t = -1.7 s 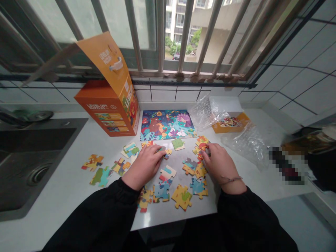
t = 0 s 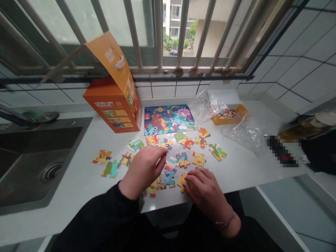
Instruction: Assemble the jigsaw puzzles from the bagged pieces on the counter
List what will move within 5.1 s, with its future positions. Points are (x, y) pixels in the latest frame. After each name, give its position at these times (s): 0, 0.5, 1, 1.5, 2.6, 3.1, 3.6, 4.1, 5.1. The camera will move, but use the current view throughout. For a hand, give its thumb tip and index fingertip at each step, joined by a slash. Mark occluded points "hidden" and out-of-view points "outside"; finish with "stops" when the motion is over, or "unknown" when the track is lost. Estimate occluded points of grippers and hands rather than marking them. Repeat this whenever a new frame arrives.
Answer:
cream puzzle piece with teal and pink stripes: (171, 164) (171, 164) (171, 164) (171, 164) (171, 164) (175, 164) (174, 180) (175, 182) (183, 174)
blue elephant-face puzzle piece: (168, 178) (179, 186) (174, 183) (175, 184) (181, 188) (183, 191) (188, 182) (187, 185) (206, 165)
yellow puzzle piece with green bush: (184, 183) (192, 173) (195, 171) (197, 167) stops
cream puzzle piece with blue dome: hidden hidden (146, 155) (146, 155) (145, 157) (138, 157) stops
left hand: (165, 156)/(169, 155) (175, 207)/(185, 198) (180, 206)/(184, 196) (152, 170)/(147, 165) (145, 159)/(142, 149) (168, 171)/(174, 162) (174, 202)/(181, 189) (172, 201)/(179, 192) (177, 192)/(181, 187)
right hand: (186, 185)/(184, 183) (195, 176)/(192, 172) (175, 169)/(174, 165) (188, 180)/(182, 178) (185, 198)/(183, 186) (193, 201)/(187, 193) (197, 191)/(188, 187) (197, 195)/(186, 193) (207, 173)/(207, 166)

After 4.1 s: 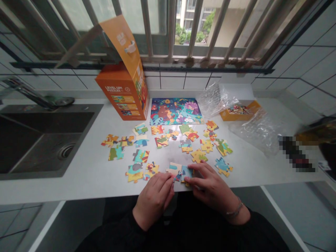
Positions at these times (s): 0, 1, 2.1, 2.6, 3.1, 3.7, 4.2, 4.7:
cream puzzle piece with teal and pink stripes: (175, 171) (184, 164) (181, 169) (193, 168) (185, 169) (166, 165) (167, 167) (170, 168)
blue elephant-face puzzle piece: (187, 174) (208, 157) stops
cream puzzle piece with blue dome: (141, 142) (141, 142) (140, 141) (177, 169) (179, 170) stops
left hand: (170, 187)/(178, 179) (176, 179)/(180, 175) (143, 144)/(137, 137) (178, 172)/(178, 167) (183, 172)/(180, 163) (162, 166)/(161, 161) (163, 168)/(164, 164) (169, 170)/(170, 167)
right hand: (196, 185)/(185, 181) (208, 165)/(209, 158) (186, 179)/(184, 176) (202, 171)/(203, 168) (195, 172)/(194, 170) (187, 179)/(186, 176) (188, 178)/(183, 172) (188, 177)/(179, 171)

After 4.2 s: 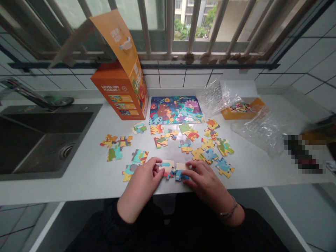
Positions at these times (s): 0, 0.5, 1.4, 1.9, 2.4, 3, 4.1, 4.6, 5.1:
cream puzzle piece with teal and pink stripes: (166, 168) (170, 168) (164, 165) (165, 160) (166, 158) stops
blue and yellow elephant-body puzzle piece: (225, 167) (225, 167) (223, 168) (224, 166) (200, 177) (179, 176) stops
cream puzzle piece with blue dome: (181, 172) (180, 170) (177, 166) (177, 162) (179, 160) stops
left hand: (162, 169)/(163, 165) (168, 171)/(170, 169) (169, 178)/(173, 172) (166, 173)/(172, 167) (168, 172)/(174, 164) (177, 183)/(175, 172) (182, 198)/(179, 167) (181, 196)/(181, 168) (187, 196)/(183, 168)
right hand: (188, 179)/(182, 174) (188, 178)/(178, 173) (217, 168)/(216, 161) (224, 171)/(229, 161) (206, 174)/(206, 177) (187, 173)/(185, 171) (191, 184)/(182, 177) (190, 185)/(180, 174) (207, 160)/(212, 154)

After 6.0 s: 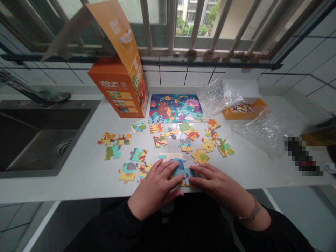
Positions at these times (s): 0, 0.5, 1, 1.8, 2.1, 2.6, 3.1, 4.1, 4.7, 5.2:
green and yellow foliage puzzle piece: (226, 148) (226, 148) (226, 148) (226, 149) (227, 147) (235, 150) (234, 150) (234, 149) (238, 150) (238, 150)
cream puzzle piece with teal stripe and green patch: (139, 127) (139, 127) (139, 127) (139, 127) (139, 127) (139, 127) (139, 127) hidden (173, 143) (194, 155)
teal and yellow puzzle piece with grey patch: (128, 172) (128, 172) (128, 172) (128, 172) (128, 172) (128, 172) (127, 173) (120, 169) stops
left hand: (180, 191)/(184, 177) (180, 191)/(185, 179) (180, 191)/(185, 179) (180, 194)/(185, 178) (181, 193)/(185, 177) (170, 189)/(171, 173) (123, 177)/(124, 166) unknown
right hand: (200, 183)/(190, 180) (197, 187)/(189, 180) (198, 187)/(188, 181) (220, 156)/(228, 149) (223, 150)/(231, 146) (231, 152)/(240, 147) (228, 152)/(238, 147) (228, 152)/(237, 146) (214, 161)/(212, 152) (198, 156)/(198, 148)

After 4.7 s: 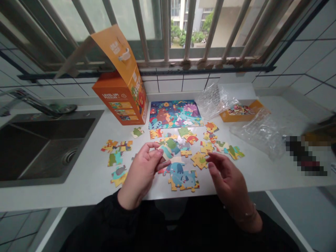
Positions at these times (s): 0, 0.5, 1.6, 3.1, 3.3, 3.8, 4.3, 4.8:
cream puzzle piece with teal stripe and green patch: (170, 148) (192, 159) (190, 160) (186, 162) (186, 162) (186, 161) (182, 159) (182, 159)
left hand: (165, 149)/(158, 149) (184, 178)/(184, 169) (184, 190)/(187, 179) (184, 189)/(186, 179) (185, 188)/(186, 179) (186, 190)/(188, 179) (182, 185)/(187, 176) (177, 182)/(181, 173)
right hand: (210, 165)/(209, 155) (195, 160)/(196, 152) (195, 161)/(192, 149) (187, 161)/(185, 158) (187, 162)/(185, 158) (187, 163)/(184, 161) (202, 166)/(202, 152) (204, 167)/(206, 160)

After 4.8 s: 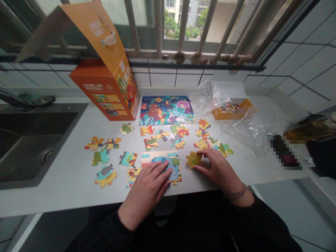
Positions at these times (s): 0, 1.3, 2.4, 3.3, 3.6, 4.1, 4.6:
red lion-mane puzzle piece: (183, 132) (183, 132) (183, 132) (183, 132) (183, 132) (190, 129) (189, 129)
yellow puzzle piece with green bush: (194, 160) (202, 168) stops
green and yellow foliage puzzle piece: (226, 150) (225, 148) (183, 155) (231, 152) (233, 148) stops
right hand: (196, 165)/(197, 157) (220, 154)/(227, 147) (189, 162)/(179, 161) (230, 154)/(229, 148) (197, 138)/(194, 132) (198, 134)/(197, 126) (189, 129)/(192, 129)

